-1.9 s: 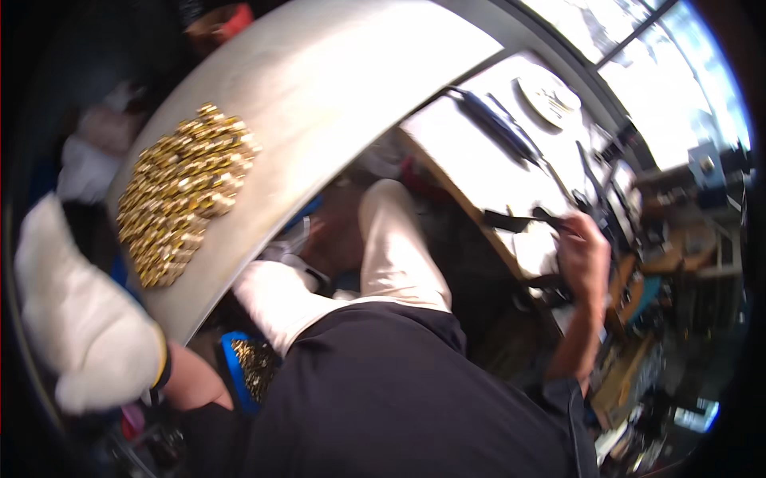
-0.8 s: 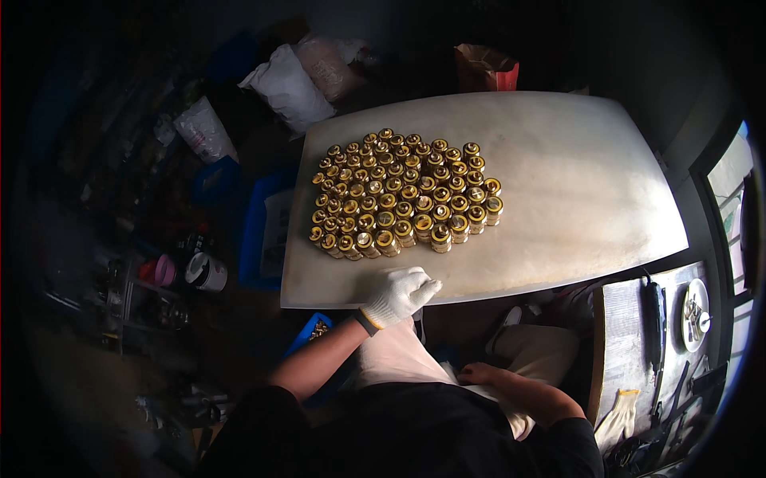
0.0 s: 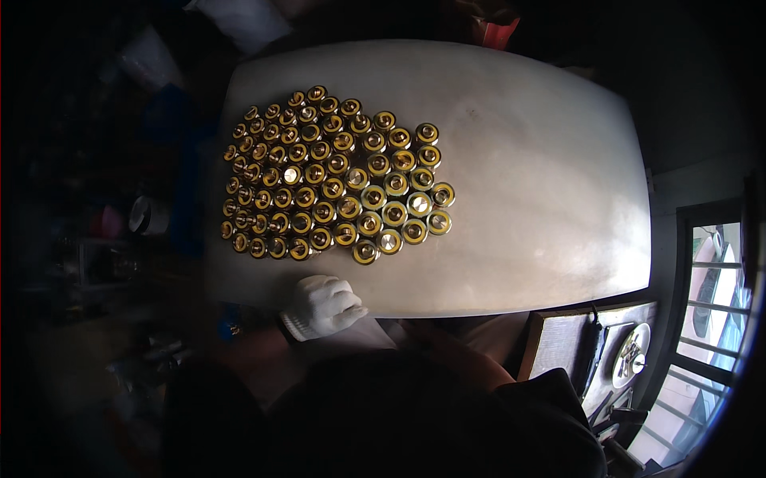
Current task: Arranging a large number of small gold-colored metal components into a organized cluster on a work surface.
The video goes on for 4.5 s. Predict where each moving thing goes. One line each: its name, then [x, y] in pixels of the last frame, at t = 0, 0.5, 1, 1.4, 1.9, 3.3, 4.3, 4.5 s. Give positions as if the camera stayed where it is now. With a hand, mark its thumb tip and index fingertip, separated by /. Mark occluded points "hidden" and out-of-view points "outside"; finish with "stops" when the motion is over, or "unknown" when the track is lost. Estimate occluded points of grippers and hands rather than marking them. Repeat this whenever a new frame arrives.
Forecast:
left hand: [364, 307]/[355, 306] [308, 267]/[317, 278] [207, 179]/[217, 184] [213, 182]/[221, 186] stops
right hand: [397, 326]/[398, 323] [435, 324]/[434, 319] [441, 170]/[448, 164] [456, 170]/[459, 170] [449, 171]/[450, 171] [437, 158]/[439, 152] [433, 163]/[431, 154] [407, 159]/[406, 152]

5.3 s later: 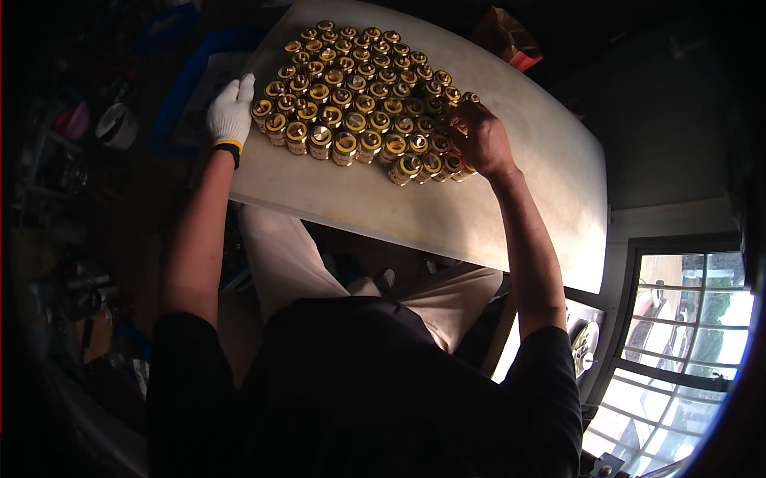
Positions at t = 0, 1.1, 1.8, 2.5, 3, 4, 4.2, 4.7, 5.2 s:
small brass pins: [458, 128] [442, 126] [442, 117] [432, 121] hidden hidden hidden [442, 91] [432, 94]
right hand: [450, 131]/[453, 123] [431, 127]/[432, 121] [433, 115]/[434, 114] [419, 120]/[421, 116] [418, 119]/[419, 114] [404, 99]/[407, 97] [402, 99]/[407, 98] [434, 92]/[434, 91] [420, 93]/[421, 91]

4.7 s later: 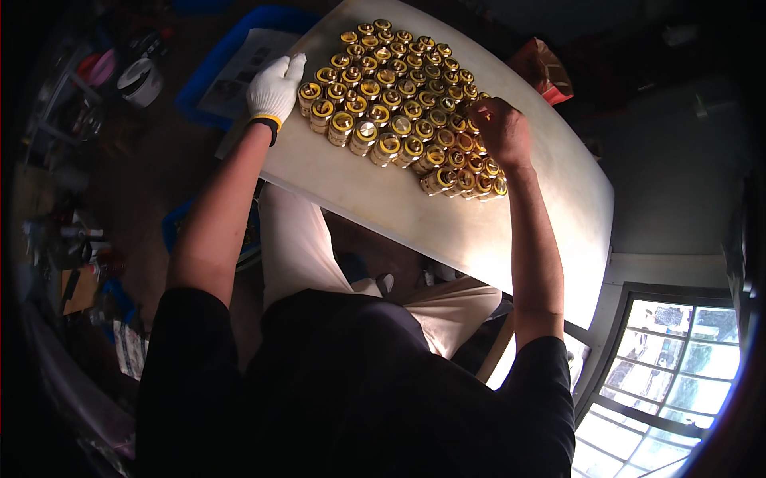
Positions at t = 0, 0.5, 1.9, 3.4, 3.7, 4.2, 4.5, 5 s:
small brass pins: [482, 112] [471, 113] [461, 107] hidden [443, 103] hidden hidden hidden
right hand: [475, 112]/[474, 110] [461, 110]/[462, 108] [455, 107]/[458, 106] [434, 98]/[435, 96] [433, 103]/[437, 102] [447, 81]/[448, 79] [440, 86]/[444, 84] [440, 90]/[445, 86]

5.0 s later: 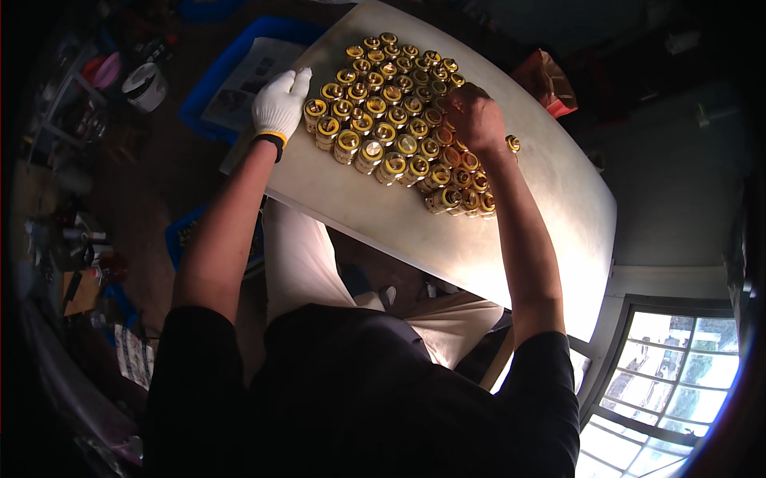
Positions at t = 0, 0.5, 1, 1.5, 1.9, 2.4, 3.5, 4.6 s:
right hand: [446, 106]/[450, 102] [469, 87]/[469, 91] [460, 89]/[461, 89] [468, 101]/[468, 100] [466, 101]/[464, 105] [485, 96]/[487, 95] [479, 105]/[480, 105] [480, 93]/[482, 91]

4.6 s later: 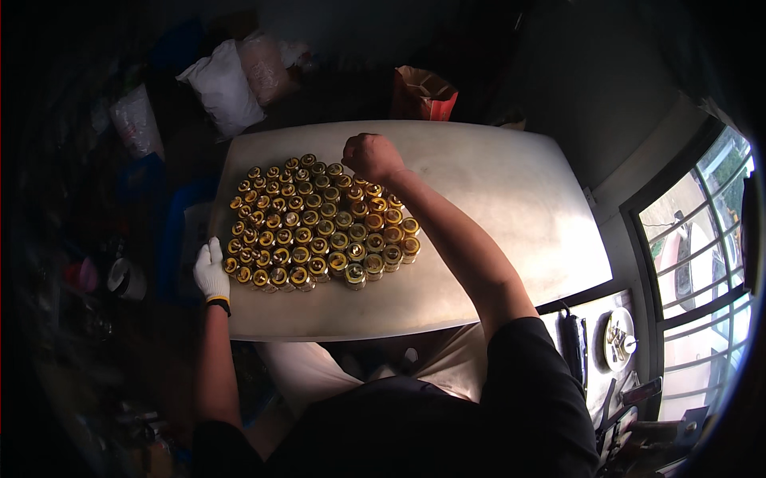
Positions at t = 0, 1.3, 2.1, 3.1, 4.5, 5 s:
small brass pins: hidden hidden [450, 228] hidden [370, 181] hidden
left hand: [213, 238]/[217, 249] [198, 223]/[190, 226] [212, 235]/[215, 242] stops
right hand: [348, 161]/[351, 157] [520, 352]/[527, 342] [435, 224]/[431, 221] [381, 174]/[380, 174] [365, 186]/[365, 185] [366, 172]/[366, 168]

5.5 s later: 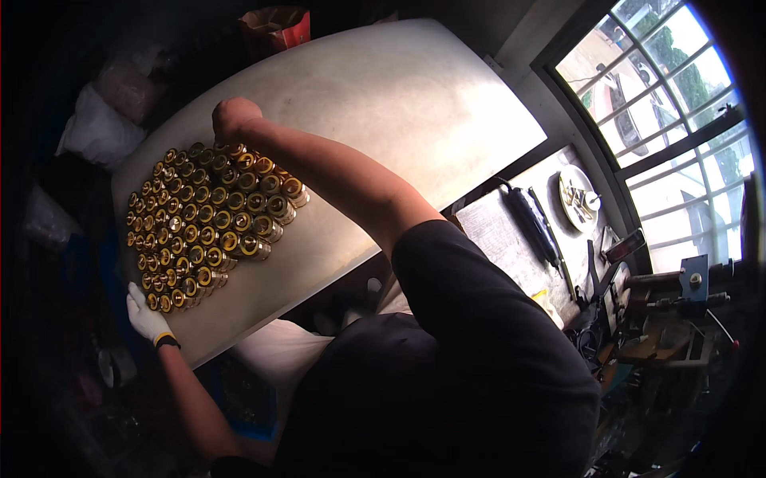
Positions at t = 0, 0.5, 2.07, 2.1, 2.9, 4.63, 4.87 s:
small brass pins: hidden hidden hidden hidden [260, 149] [270, 187] [270, 185]
right hand: [229, 143]/[226, 135] [219, 132]/[217, 128] [261, 126]/[265, 122] [260, 125]/[263, 121] [254, 158]/[256, 152] [264, 193]/[259, 189] [266, 190]/[265, 188]

